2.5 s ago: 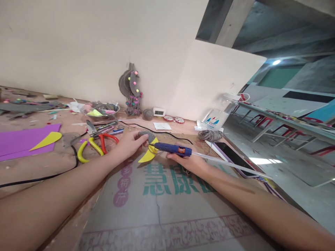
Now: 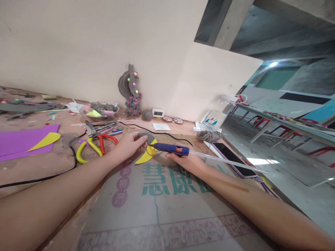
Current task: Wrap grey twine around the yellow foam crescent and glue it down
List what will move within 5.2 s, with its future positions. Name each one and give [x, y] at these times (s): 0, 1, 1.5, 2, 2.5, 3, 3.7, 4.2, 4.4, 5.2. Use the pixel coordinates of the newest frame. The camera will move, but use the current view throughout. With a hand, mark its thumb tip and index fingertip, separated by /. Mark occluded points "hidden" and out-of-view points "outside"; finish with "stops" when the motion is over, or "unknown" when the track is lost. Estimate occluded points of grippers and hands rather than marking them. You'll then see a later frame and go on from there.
yellow foam crescent partly wrapped in twine: [148, 153] [150, 151] [150, 151] [150, 151] [150, 151] [151, 150] [152, 150] [151, 143] [150, 143] [151, 148]
blue hot glue gun: [173, 149] [175, 146] [176, 145] [176, 144] [176, 143] [188, 125] [173, 122] stops
grey twine strand: [183, 172] [183, 172] [183, 172] [183, 172] [183, 172] [183, 172] [183, 172] [183, 172] [159, 152] [162, 145]
left hand: [147, 137]/[144, 145] [147, 137]/[144, 145] [146, 138]/[144, 145] [146, 138]/[144, 145] [147, 138]/[145, 145] [147, 138]/[145, 145] [148, 138]/[146, 145] [146, 132]/[144, 138] [145, 131]/[142, 138] [147, 136]/[145, 141]
right hand: [166, 154]/[169, 154] [168, 150]/[169, 148] [169, 149]/[167, 145] [169, 147]/[169, 145] [170, 148]/[171, 148] [184, 128]/[178, 133] [175, 126]/[175, 124] [164, 139]/[162, 137] [158, 152]/[157, 153] [166, 139]/[164, 130]

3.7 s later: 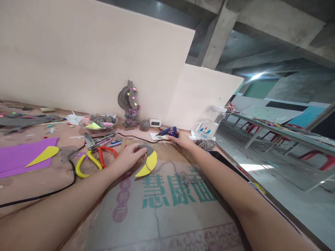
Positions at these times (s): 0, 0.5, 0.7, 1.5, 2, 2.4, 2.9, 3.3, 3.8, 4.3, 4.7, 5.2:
yellow foam crescent partly wrapped in twine: [151, 161] [150, 154] [149, 154] [150, 159] [150, 159] [150, 164] [150, 165] [150, 166] [151, 166] [152, 163] [151, 164] [150, 166]
grey twine strand: [183, 174] [183, 174] [158, 163] [161, 156] [160, 154] [159, 156] stops
left hand: [147, 149]/[145, 155] [145, 143]/[142, 149] [144, 142]/[141, 149] [146, 147]/[144, 152] [145, 147]/[144, 153] [148, 151]/[144, 159] [148, 153]/[144, 161] [149, 154]/[144, 162] [149, 154]/[144, 162] [150, 150]/[145, 157] stops
right hand: [171, 136]/[172, 134] [162, 149]/[160, 147] [156, 162]/[156, 164] [164, 150]/[162, 141] [159, 153]/[160, 150] [160, 155]/[161, 156] [160, 155]/[161, 156] [160, 154]/[160, 156] [161, 153]/[159, 154] [158, 154]/[159, 161] [158, 153]/[160, 156] [157, 157]/[155, 156]

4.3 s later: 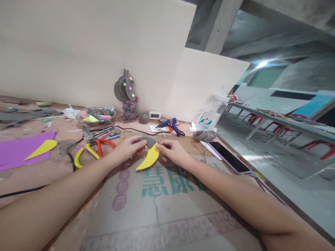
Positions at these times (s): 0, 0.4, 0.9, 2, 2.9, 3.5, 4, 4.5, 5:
blue hot glue gun: [170, 124] [170, 124] [170, 124] [170, 124] [170, 124] [170, 124] [170, 124] [178, 121] [174, 131]
grey twine strand: [158, 146] [158, 145] [156, 147] [158, 145] [157, 146] [157, 146] [164, 148] stops
left hand: [149, 141]/[144, 148] [147, 142]/[145, 145] [148, 142]/[145, 146] [148, 142]/[144, 146] [148, 141]/[145, 144] [147, 141]/[144, 144] [147, 142]/[144, 145] [148, 142]/[145, 145] [144, 137]/[142, 139]
right hand: [157, 146]/[159, 152] [157, 145]/[159, 148] [156, 148]/[154, 148] [159, 143]/[157, 139] [157, 147]/[157, 150] [158, 145]/[158, 147] [175, 136]/[175, 125] [177, 129]/[178, 128] [169, 135]/[168, 137]

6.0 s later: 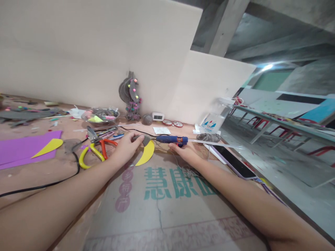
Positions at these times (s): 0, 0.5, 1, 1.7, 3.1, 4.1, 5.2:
yellow foam crescent partly wrapped in twine: [148, 149] [148, 150] [148, 150] [148, 150] [149, 153] [152, 158] [153, 160]
blue hot glue gun: [173, 140] [172, 141] [173, 141] [173, 141] [177, 127] stops
grey twine strand: [167, 151] [167, 151] [167, 151] [167, 151] [167, 151] [160, 147] [160, 149]
left hand: [145, 136]/[143, 139] [146, 137]/[143, 139] [146, 137]/[144, 139] [146, 137]/[143, 139] [147, 139]/[144, 141] [151, 143]/[147, 146] [152, 146]/[149, 149]
right hand: [169, 143]/[169, 144] [167, 144]/[167, 143] [167, 144]/[167, 143] [167, 144]/[166, 144] [180, 131]/[181, 127] [160, 148]/[158, 143] [160, 148]/[161, 149]

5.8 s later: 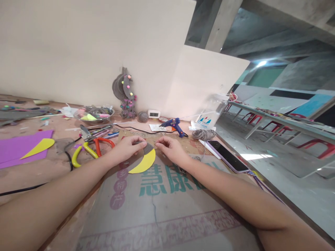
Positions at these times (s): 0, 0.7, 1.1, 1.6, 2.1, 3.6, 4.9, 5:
yellow foam crescent partly wrapped in twine: [149, 157] [148, 153] [150, 152] stops
left hand: [148, 144]/[145, 147] [145, 137]/[142, 143] [146, 139]/[142, 144] [144, 137]/[141, 146] [146, 140]/[144, 142] stops
right hand: [157, 144]/[156, 144] [153, 148]/[153, 152] [155, 145]/[157, 152] stops

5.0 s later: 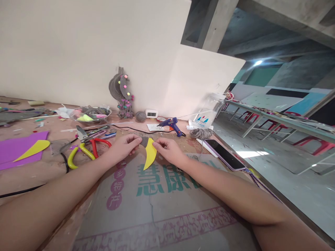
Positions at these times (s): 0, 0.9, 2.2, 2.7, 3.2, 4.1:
yellow foam crescent partly wrapped in twine: [150, 151] [146, 156] [150, 156] [150, 157] [150, 159] [152, 164]
grey twine strand: [154, 142] [163, 131] [133, 132] hidden hidden [160, 152]
small metal snips: [98, 132] [98, 132] [98, 132] [93, 130] [113, 113] [167, 149]
left hand: [143, 139]/[137, 146] [143, 141]/[141, 146] [145, 142]/[145, 147] unknown
right hand: [154, 143]/[156, 150] [172, 126]/[170, 125] [134, 132]/[130, 132] [98, 135]/[96, 135] [126, 113]/[118, 112] [164, 154]/[167, 149]

